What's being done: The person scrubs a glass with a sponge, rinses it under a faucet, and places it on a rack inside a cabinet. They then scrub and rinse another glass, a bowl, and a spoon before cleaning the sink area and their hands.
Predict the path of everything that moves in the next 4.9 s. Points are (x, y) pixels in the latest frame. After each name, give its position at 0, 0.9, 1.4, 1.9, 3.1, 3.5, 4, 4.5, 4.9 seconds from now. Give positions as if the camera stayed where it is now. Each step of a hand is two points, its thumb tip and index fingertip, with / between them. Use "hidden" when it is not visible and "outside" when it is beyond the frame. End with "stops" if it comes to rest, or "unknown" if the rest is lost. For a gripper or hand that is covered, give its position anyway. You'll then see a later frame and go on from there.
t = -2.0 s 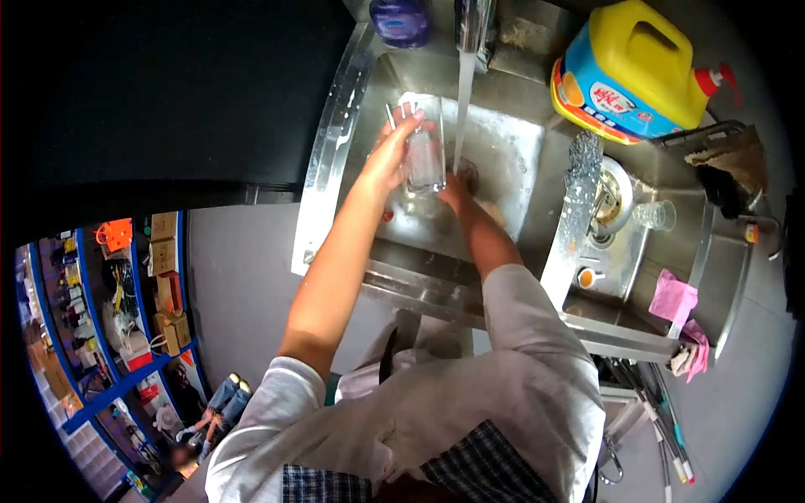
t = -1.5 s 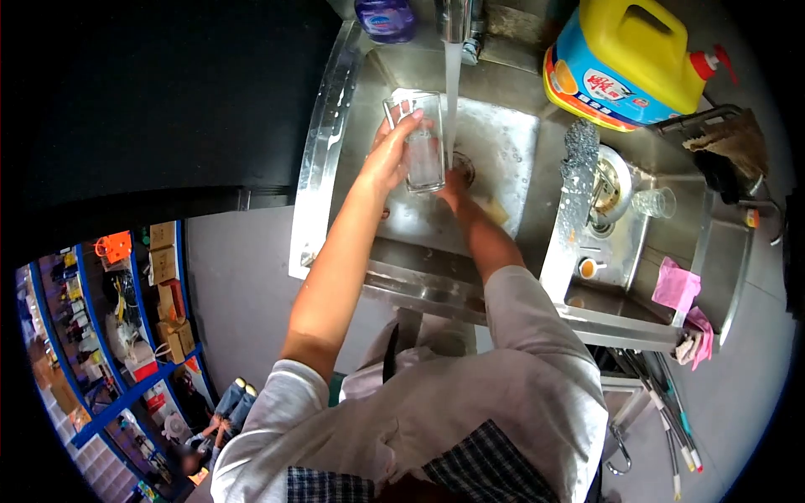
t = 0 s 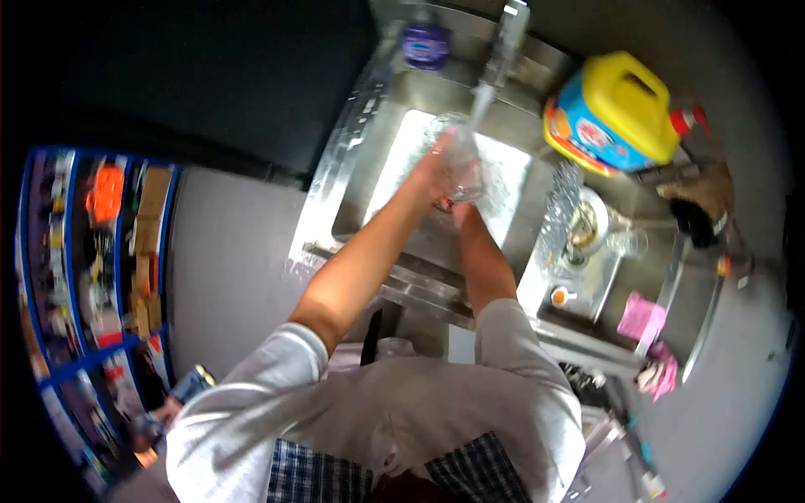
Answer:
tall clear drinking glass: (458, 158) (420, 165) (441, 156) (471, 138) (406, 167) (396, 202) (396, 199) (397, 188) (399, 189)
left hand: (449, 132)/(471, 144) (438, 186)/(407, 149) (449, 179)/(429, 129) (482, 167)/(463, 108) (402, 167)/(398, 161) (385, 211)/(379, 204) (382, 197)/(380, 194) (384, 184)/(381, 180) (384, 183)/(383, 184)
right hand: (446, 170)/(449, 169) (462, 135)/(454, 133) (465, 142)/(462, 129) (489, 132)/(453, 136) (483, 198)/(491, 187) (435, 190)/(440, 189) (444, 200)/(446, 190) (444, 204)/(447, 202) (439, 200)/(442, 197)

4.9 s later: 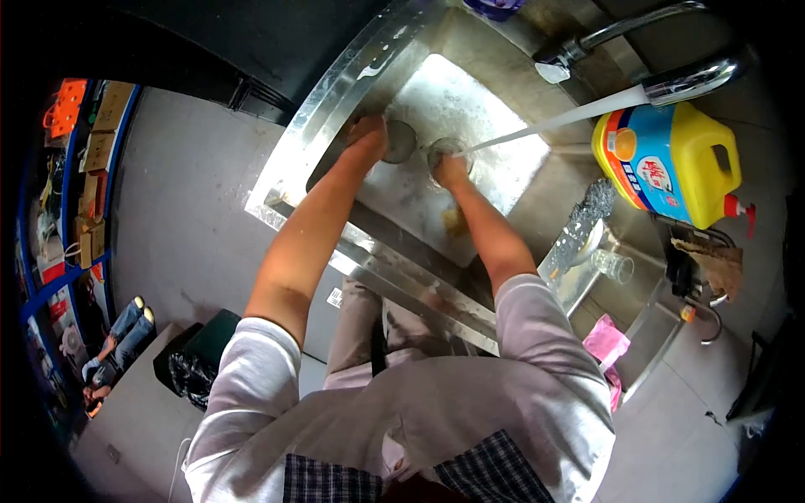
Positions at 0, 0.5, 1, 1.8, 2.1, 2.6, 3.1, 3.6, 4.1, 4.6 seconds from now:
clump of food scraps: (447, 157) (444, 153) (446, 154) (473, 210) (433, 248) (190, 400) (193, 407) hidden hidden hidden
left hand: (379, 130)/(376, 130) (380, 140)/(378, 134) (382, 130)/(377, 132) (438, 221)/(445, 213) (258, 315)/(265, 315) (306, 432)/(308, 430) (368, 449)/(370, 444) (304, 444)/(306, 439) (225, 383)/(229, 382) (351, 245)/(357, 244)
right hand: (438, 166)/(442, 162) (431, 149)/(444, 155) (434, 147)/(439, 152) (476, 175)/(473, 189) (422, 214)/(427, 236) (176, 397)/(182, 396) (184, 403)/(190, 401) (163, 410)/(167, 412) (277, 330)/(279, 327) (509, 147)/(499, 148)

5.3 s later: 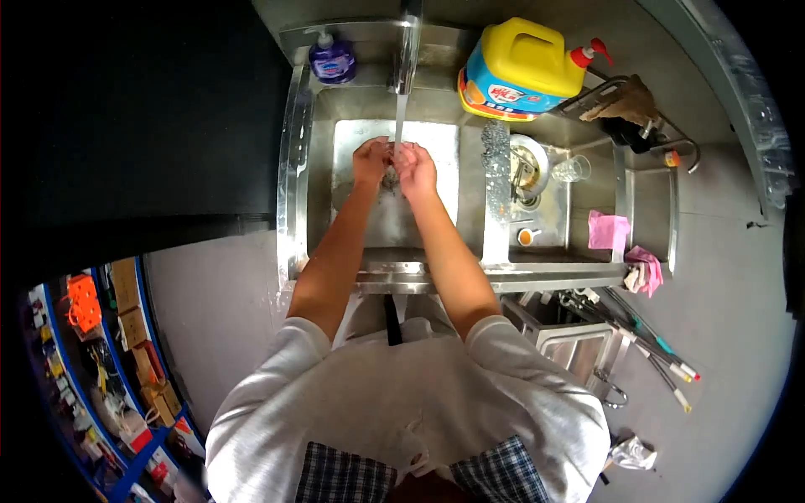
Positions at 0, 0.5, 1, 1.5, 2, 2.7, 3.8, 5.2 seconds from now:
tall clear drinking glass: (349, 199) (349, 199) (349, 199) hidden hidden hidden (405, 172) (387, 144)
left hand: (385, 146)/(389, 139) (390, 93)/(389, 91) (392, 110)/(390, 100) (387, 139)/(392, 135) (389, 146)/(397, 150) (401, 140)/(408, 139) (395, 161)/(391, 155) (370, 134)/(390, 134)
right hand: (417, 144)/(409, 145) (421, 151)/(412, 151) (417, 145)/(412, 151) (410, 137)/(398, 133) (404, 147)/(394, 148) (417, 145)/(414, 140) (431, 166)/(422, 170) (383, 158)/(395, 129)

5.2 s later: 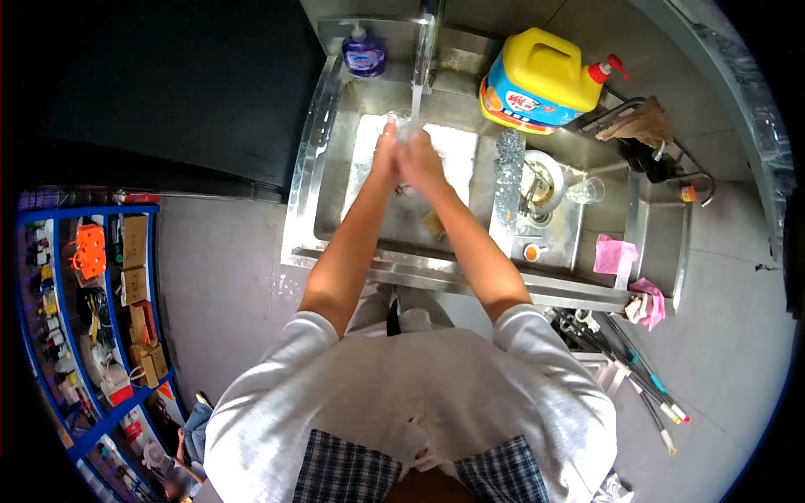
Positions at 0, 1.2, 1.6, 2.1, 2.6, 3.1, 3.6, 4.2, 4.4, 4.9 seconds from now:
tall clear drinking glass: (402, 136) (414, 135) (414, 135) (423, 128) (417, 151) (410, 148) (400, 148) (381, 165) stops
yellow sponge: (434, 224) (434, 224) (434, 224) (434, 224) (434, 224) (434, 224) (432, 219) (410, 103) (403, 96) (447, 131)
left hand: (387, 123)/(408, 127) (421, 141)/(406, 110) (396, 133)/(399, 126) (428, 151)/(418, 112) (405, 172)/(422, 136) (397, 159)/(406, 126) (409, 169)/(399, 128) (393, 187)/(377, 150) (391, 198)/(372, 156) (379, 199)/(367, 159)
right hand: (396, 147)/(411, 122) (428, 135)/(410, 133) (442, 133)/(427, 132) (447, 131)/(442, 130) (414, 141)/(400, 145) (412, 131)/(399, 140) (430, 211)/(429, 203) (415, 101)/(416, 90) (405, 93)/(409, 88) (463, 123)/(442, 106)

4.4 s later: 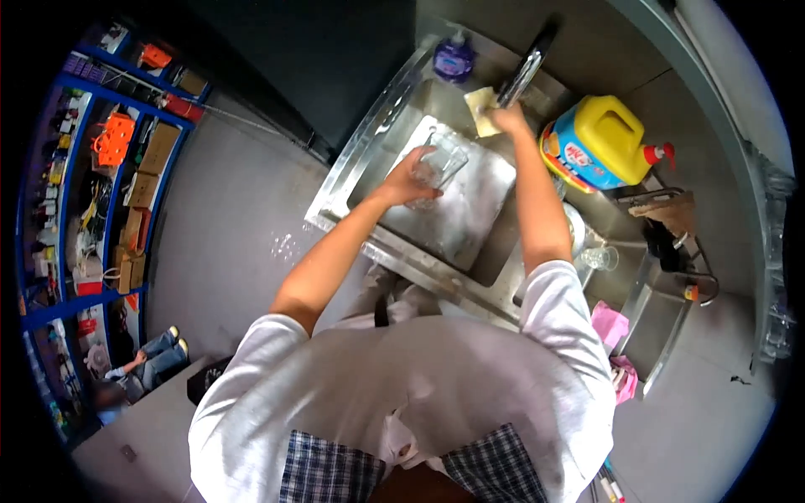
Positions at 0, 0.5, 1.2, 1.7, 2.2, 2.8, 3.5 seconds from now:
tall clear drinking glass: (436, 169) (441, 164) (438, 168) (431, 167) (445, 181) (458, 183) (443, 169)
yellow sponge: (483, 111) (522, 153) (478, 181) (464, 177) (448, 192) (465, 193) (450, 175)
left hand: (438, 196)/(434, 153) (428, 193)/(430, 153) (413, 187)/(430, 151) (412, 192)/(430, 159) (423, 198)/(448, 168) (427, 194)/(458, 168) (427, 191)/(442, 165)
right hand: (481, 109)/(486, 106) (530, 154)/(516, 133) (477, 181)/(478, 166) (468, 184)/(463, 169) (448, 195)/(445, 172) (470, 172)/(461, 171) (471, 156)/(460, 155)

